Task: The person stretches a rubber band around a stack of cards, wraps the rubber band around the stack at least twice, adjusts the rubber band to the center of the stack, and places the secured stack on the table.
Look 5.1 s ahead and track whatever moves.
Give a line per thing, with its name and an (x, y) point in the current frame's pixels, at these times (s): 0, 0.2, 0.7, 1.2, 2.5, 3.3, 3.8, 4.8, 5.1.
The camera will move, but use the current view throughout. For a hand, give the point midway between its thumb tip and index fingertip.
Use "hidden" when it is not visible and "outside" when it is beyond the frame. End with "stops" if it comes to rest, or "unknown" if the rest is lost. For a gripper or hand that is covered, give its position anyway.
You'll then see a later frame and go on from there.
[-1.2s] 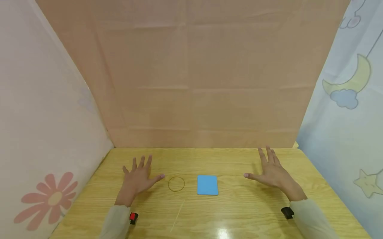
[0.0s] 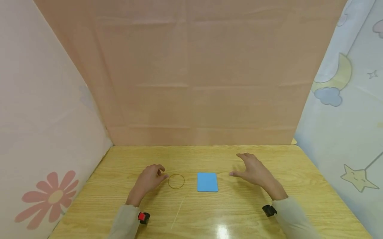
stack of blue-topped square cards: (207, 182) (207, 182) (207, 182) (207, 182) (208, 182) (208, 182) (209, 183) (212, 179) (215, 180)
left hand: (168, 176) (169, 177) (173, 177) (176, 176) (176, 176) (174, 177) stops
right hand: (237, 166) (233, 167) (225, 173) (217, 181) (214, 185) (213, 186) (216, 179) (221, 179) (223, 177)

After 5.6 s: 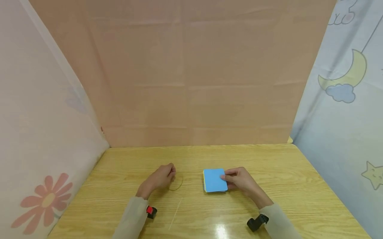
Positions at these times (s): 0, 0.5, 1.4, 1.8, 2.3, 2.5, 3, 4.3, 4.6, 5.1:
stack of blue-topped square cards: (215, 181) (217, 180) (210, 180) (206, 179) (206, 180) (205, 180) (208, 177) (211, 170) stops
thin tan rubber band: (175, 182) (181, 181) (192, 173) (195, 173) (195, 173) (196, 173) (199, 173) (202, 169) stops
left hand: (176, 177) (184, 179) (194, 169) (197, 169) (197, 169) (198, 172) (200, 177) (203, 184) (204, 187) (207, 190)
right hand: (224, 178) (226, 179) (219, 179) (216, 179) (215, 179) (215, 180) (217, 178) (222, 170) stops

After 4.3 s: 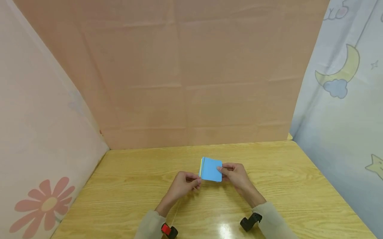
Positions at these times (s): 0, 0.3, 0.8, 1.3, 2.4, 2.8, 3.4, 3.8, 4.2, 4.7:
stack of blue-topped square cards: (211, 169) (211, 170) (211, 170) (212, 170) (213, 169) (214, 168) (208, 172) (209, 176) (208, 177) (208, 180)
thin tan rubber band: (203, 169) (203, 169) (205, 170) (207, 171) (206, 169) (206, 167) (201, 172) (200, 175) (200, 177) (199, 181)
left hand: (204, 184) (205, 186) (208, 190) (211, 191) (206, 173) (209, 179) (203, 177) (206, 180) (205, 179) (200, 175)
right hand: (222, 169) (222, 169) (223, 169) (223, 169) (224, 169) (225, 167) (218, 171) (218, 174) (217, 175) (216, 179)

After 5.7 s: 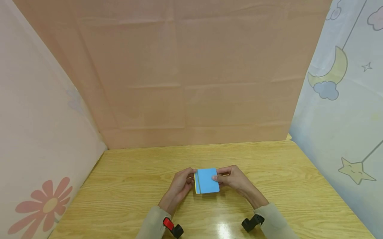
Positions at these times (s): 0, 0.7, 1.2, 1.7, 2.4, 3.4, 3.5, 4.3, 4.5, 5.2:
thin tan rubber band: (199, 181) (200, 182) (200, 183) (199, 183) (199, 185) (201, 188) stops
left hand: (199, 173) (200, 174) (199, 175) (198, 175) (200, 178) (201, 182) (201, 181) (206, 182) (205, 180) (202, 182)

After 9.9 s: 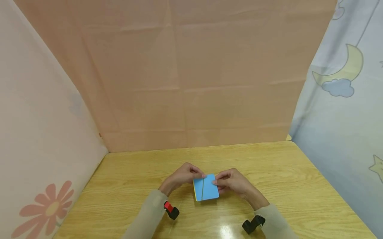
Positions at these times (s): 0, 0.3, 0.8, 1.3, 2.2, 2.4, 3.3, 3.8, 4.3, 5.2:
stack of blue-topped square cards: (206, 188) (207, 185) (208, 179) (210, 175) (211, 172) stops
thin tan rubber band: (203, 188) (203, 185) (204, 179) (206, 175) (207, 171) stops
right hand: (216, 185) (217, 183) (219, 178) (221, 175) (222, 172) stops

